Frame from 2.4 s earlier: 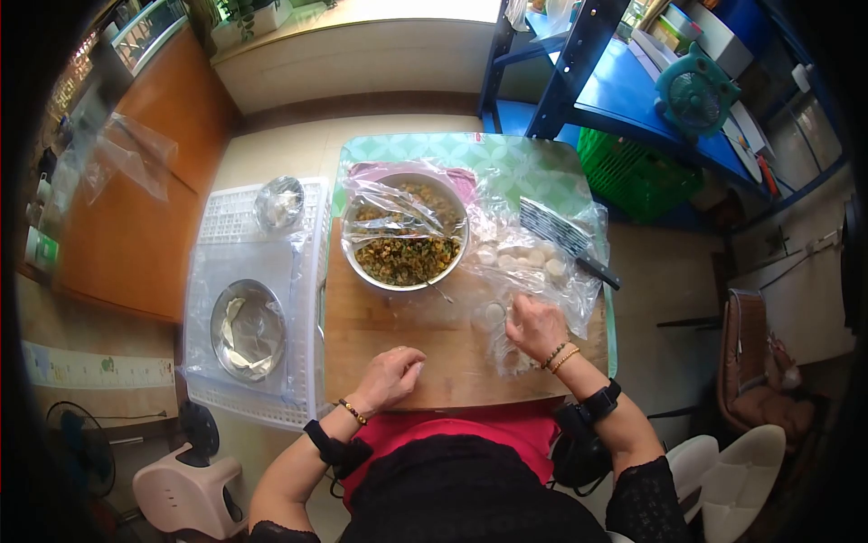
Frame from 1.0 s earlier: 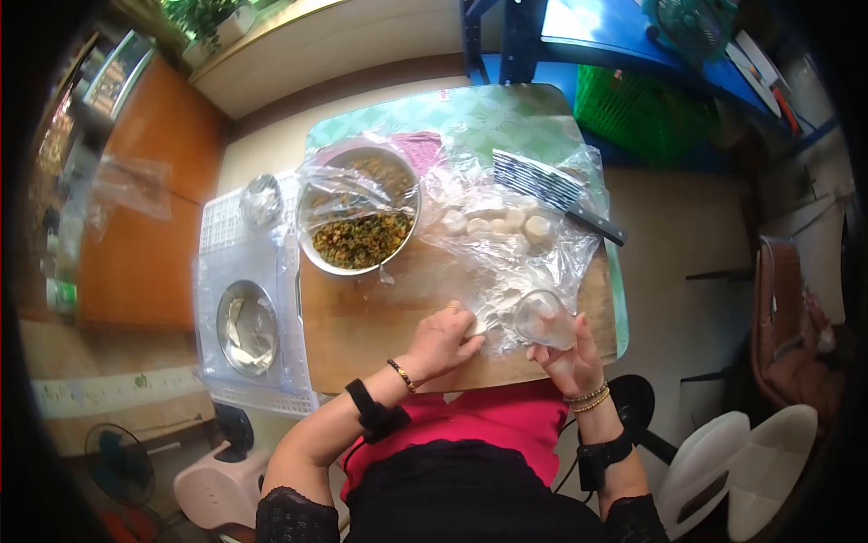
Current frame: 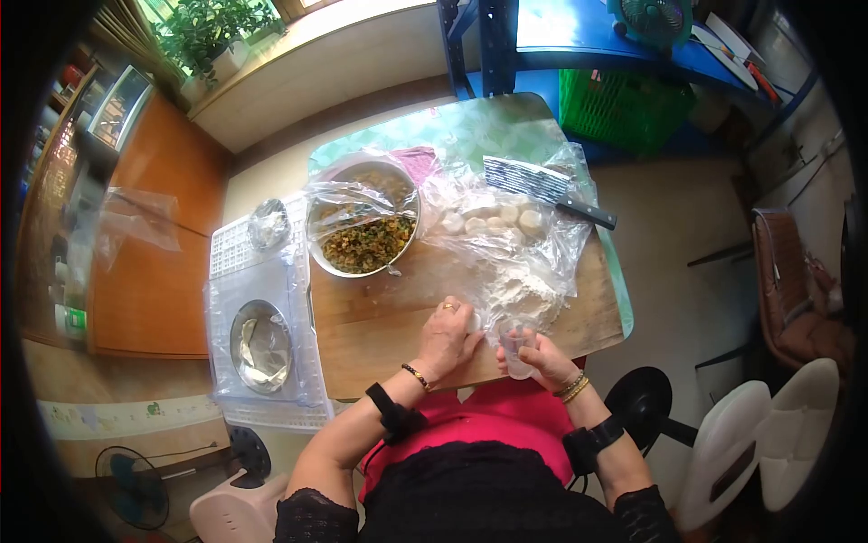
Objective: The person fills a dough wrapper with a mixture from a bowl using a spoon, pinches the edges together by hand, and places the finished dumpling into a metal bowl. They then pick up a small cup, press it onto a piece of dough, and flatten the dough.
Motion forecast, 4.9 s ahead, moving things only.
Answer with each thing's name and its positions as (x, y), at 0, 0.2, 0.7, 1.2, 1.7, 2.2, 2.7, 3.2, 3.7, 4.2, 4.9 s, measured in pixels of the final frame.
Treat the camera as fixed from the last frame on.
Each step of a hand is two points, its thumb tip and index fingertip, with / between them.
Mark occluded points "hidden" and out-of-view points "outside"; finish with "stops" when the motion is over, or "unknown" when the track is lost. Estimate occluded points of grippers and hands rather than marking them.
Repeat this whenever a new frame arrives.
piece of white dough: (473, 323) (461, 325) (458, 328) (458, 327) (450, 325) (450, 325) (455, 327) hidden hidden hidden hidden
left hand: (481, 338)/(471, 307) (464, 338)/(455, 313) (461, 342)/(455, 317) (467, 340)/(453, 315) (460, 338)/(452, 313) (456, 337)/(446, 316) (460, 336)/(455, 313) (482, 338)/(469, 290) (469, 296)/(455, 267) (474, 292)/(455, 259) (483, 289)/(458, 256)
right hand: (521, 350)/(505, 334) (512, 346)/(501, 335) (510, 345)/(500, 336) (510, 345)/(500, 338) (508, 344)/(499, 336) (508, 344)/(498, 338) (509, 343)/(500, 336) (510, 344)/(500, 338) (510, 345)/(500, 334) (506, 355)/(499, 329) (503, 360)/(496, 332)

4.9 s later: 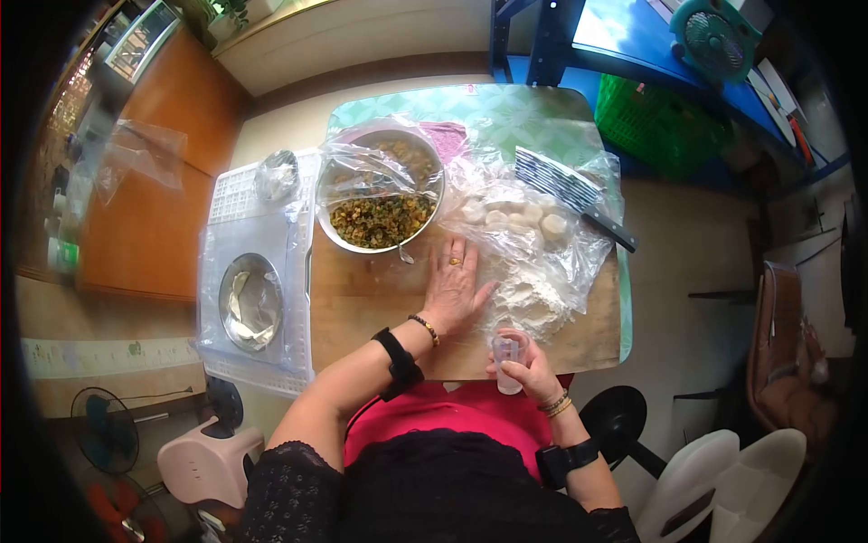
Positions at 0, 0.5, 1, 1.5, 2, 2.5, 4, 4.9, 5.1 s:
small clear plastic cup: (509, 362) (500, 357) (433, 320) (454, 305) (468, 290) (432, 310) (476, 284) (439, 295) (426, 313)
piece of white dough: hidden (450, 324) (391, 334) (444, 318) (444, 314) hidden (457, 317) (427, 311) (423, 309)
left hand: (492, 286)/(472, 247) (464, 275)/(460, 248) (389, 330)/(394, 317) (435, 329)/(437, 303) (447, 330)/(434, 308) (412, 332)/(408, 317) (458, 378)/(462, 336) (437, 379)/(433, 336) (435, 377)/(428, 333)
right hand: (500, 366)/(498, 333) (485, 374)/(491, 337) (423, 327)/(432, 276) (447, 314)/(457, 266) (447, 289)/(473, 245) (429, 316)/(431, 273) (464, 294)/(487, 250) (432, 296)/(443, 251) (421, 311)/(422, 266)

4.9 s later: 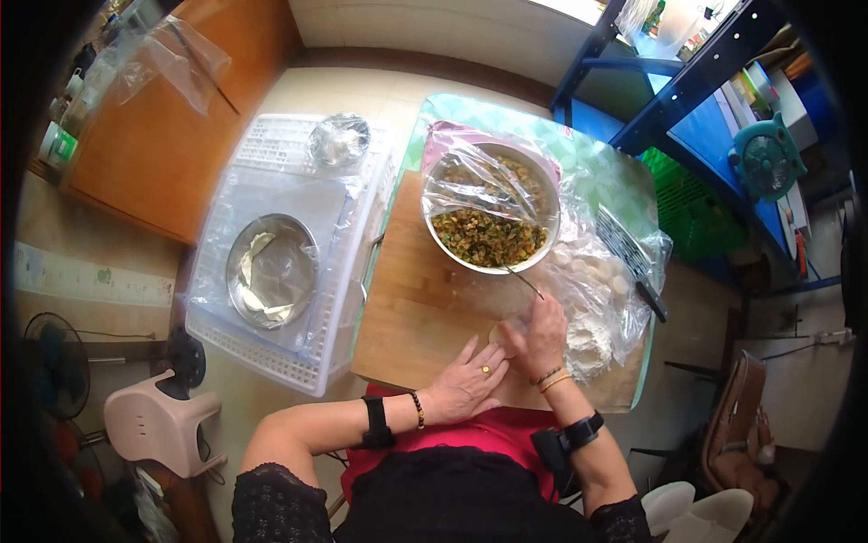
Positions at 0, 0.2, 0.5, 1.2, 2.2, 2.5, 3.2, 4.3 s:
small clear plastic cup: (519, 326) (511, 342) (526, 306) (542, 318) (543, 305) (515, 349) (523, 316) (538, 294)
left hand: (497, 404)/(504, 363) (497, 402)/(500, 359) (499, 390)/(500, 346) (508, 410)/(515, 368) (505, 387)/(504, 341) (509, 408)/(519, 366) (503, 407)/(510, 368) (503, 384)/(501, 339)
right hand: (509, 324)/(537, 286) (502, 338)/(524, 297) (514, 304)/(544, 269) (527, 320)/(559, 283) (526, 305)/(557, 270) (521, 360)/(521, 321) (514, 317)/(536, 277) (520, 297)/(554, 255)

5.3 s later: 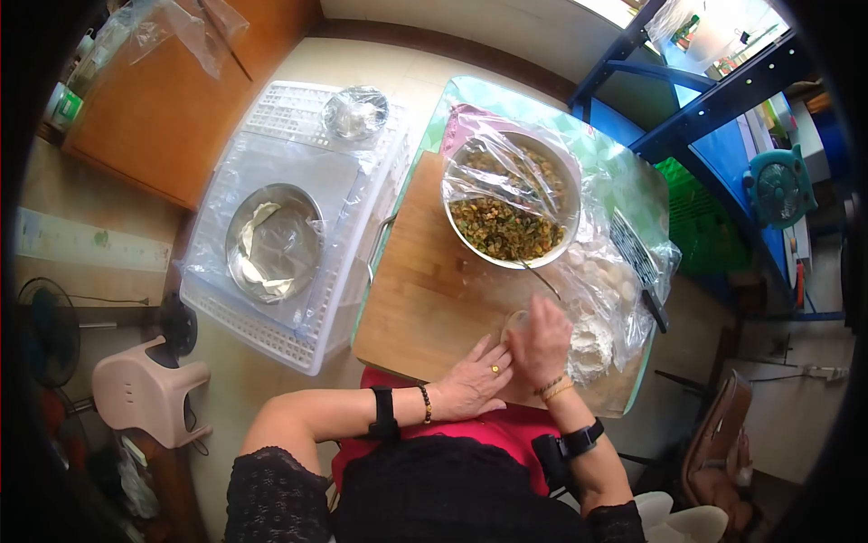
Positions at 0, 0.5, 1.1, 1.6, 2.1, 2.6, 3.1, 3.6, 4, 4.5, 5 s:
small clear plastic cup: (517, 329) (595, 321) (515, 356) (511, 346) (502, 344) (550, 332) (542, 320) (544, 316) (548, 306) (528, 333) (509, 338)
piece of white dough: (513, 331) (522, 330) (511, 343) (505, 337) (495, 332) (516, 338) (510, 337) (506, 331) (498, 325) (515, 332) (505, 330)
left hand: (502, 405)/(512, 365) (515, 386)/(527, 344) (492, 411)/(509, 374) (495, 406)/(508, 368) (492, 404)/(504, 363) (502, 396)/(514, 354) (503, 405)/(511, 363) (496, 398)/(505, 355) (498, 385)/(498, 340) (504, 406)/(512, 368) (497, 401)/(507, 362)
right hand: (516, 329)/(537, 292) (578, 317)/(616, 290) (510, 355)/(536, 319) (509, 348)/(532, 312) (494, 346)/(515, 306) (539, 328)/(567, 289) (529, 321)/(559, 284) (533, 315)/(565, 278) (531, 303)/(565, 272) (516, 328)/(553, 297) (501, 338)/(528, 303)

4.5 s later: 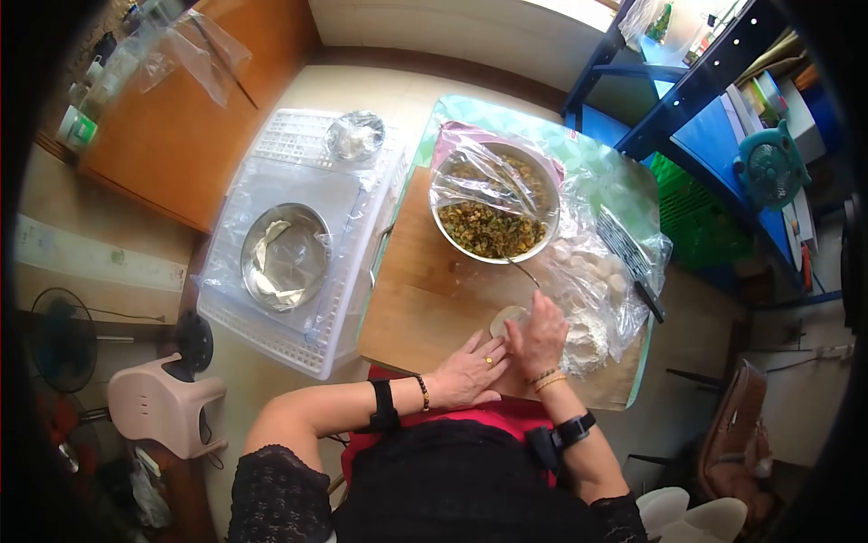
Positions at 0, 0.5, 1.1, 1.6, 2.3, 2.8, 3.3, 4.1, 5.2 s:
small clear plastic cup: (519, 326) (502, 331) hidden hidden hidden (539, 307) (542, 304) (524, 311) (553, 296)
piece of white dough: (507, 326) (497, 324) (487, 319) (476, 317) (488, 325) (507, 318) (514, 324) (500, 323) (504, 320)
left hand: (500, 396)/(506, 360) (493, 393)/(501, 354) (485, 390)/(489, 353) (478, 385)/(480, 347) (486, 397)/(500, 360) (497, 370)/(502, 332) (494, 384)/(506, 346) (502, 384)/(503, 346) (486, 362)/(494, 331)
right hand: (508, 322)/(540, 289) (495, 332)/(516, 297) (483, 327)/(501, 288) (476, 324)/(493, 287) (496, 340)/(508, 300) (526, 315)/(553, 277) (524, 304)/(559, 273) (512, 316)/(533, 275) (544, 305)/(562, 272)

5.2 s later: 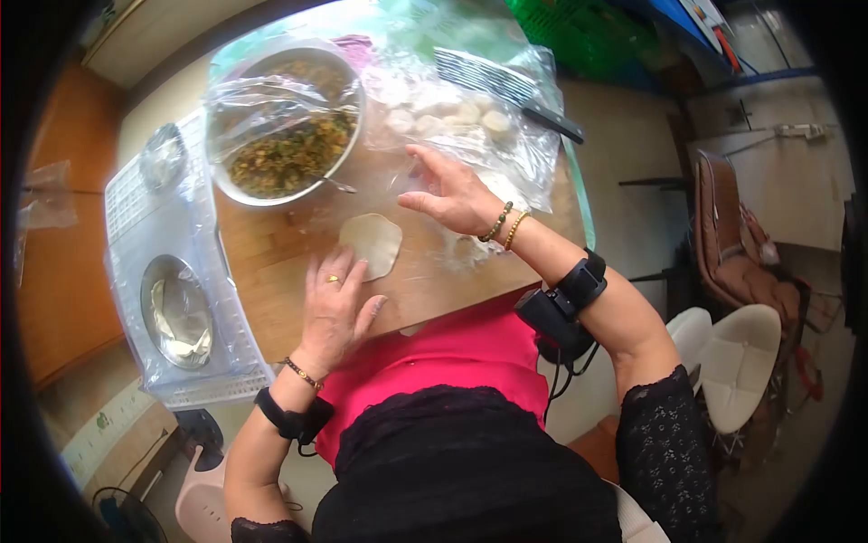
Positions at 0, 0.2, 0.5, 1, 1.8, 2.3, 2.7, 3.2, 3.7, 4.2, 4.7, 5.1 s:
small clear plastic cup: (411, 183) (430, 191) (391, 241) (398, 194) (412, 218) (397, 187) (373, 221) (376, 255) (378, 243) (399, 185) (401, 200) (384, 253)
piece of white dough: (370, 244) (392, 245) (382, 245) (382, 244) (384, 246) (375, 245) (360, 248) (371, 248) (361, 252) (370, 247) (396, 254) (379, 256)
left hand: (380, 302)/(365, 264) (392, 305)/(384, 264) (402, 317)/(406, 283) (376, 301)/(379, 274) (415, 315)/(420, 290) (397, 314)/(395, 280) (398, 320)/(383, 281) (419, 326)/(410, 281) (411, 329)/(392, 282) (406, 312)/(385, 270) (419, 332)/(410, 290) (417, 337)/(403, 292)
right hand: (403, 201)/(408, 148) (422, 217)/(420, 156) (393, 258)/(380, 196) (388, 208)/(398, 149) (406, 232)/(411, 170) (376, 194)/(392, 135) (361, 235)/(358, 177) (385, 258)/(357, 209) (371, 239)/(360, 186) (386, 198)/(392, 139) (385, 212)/(398, 149) (379, 256)/(373, 203)

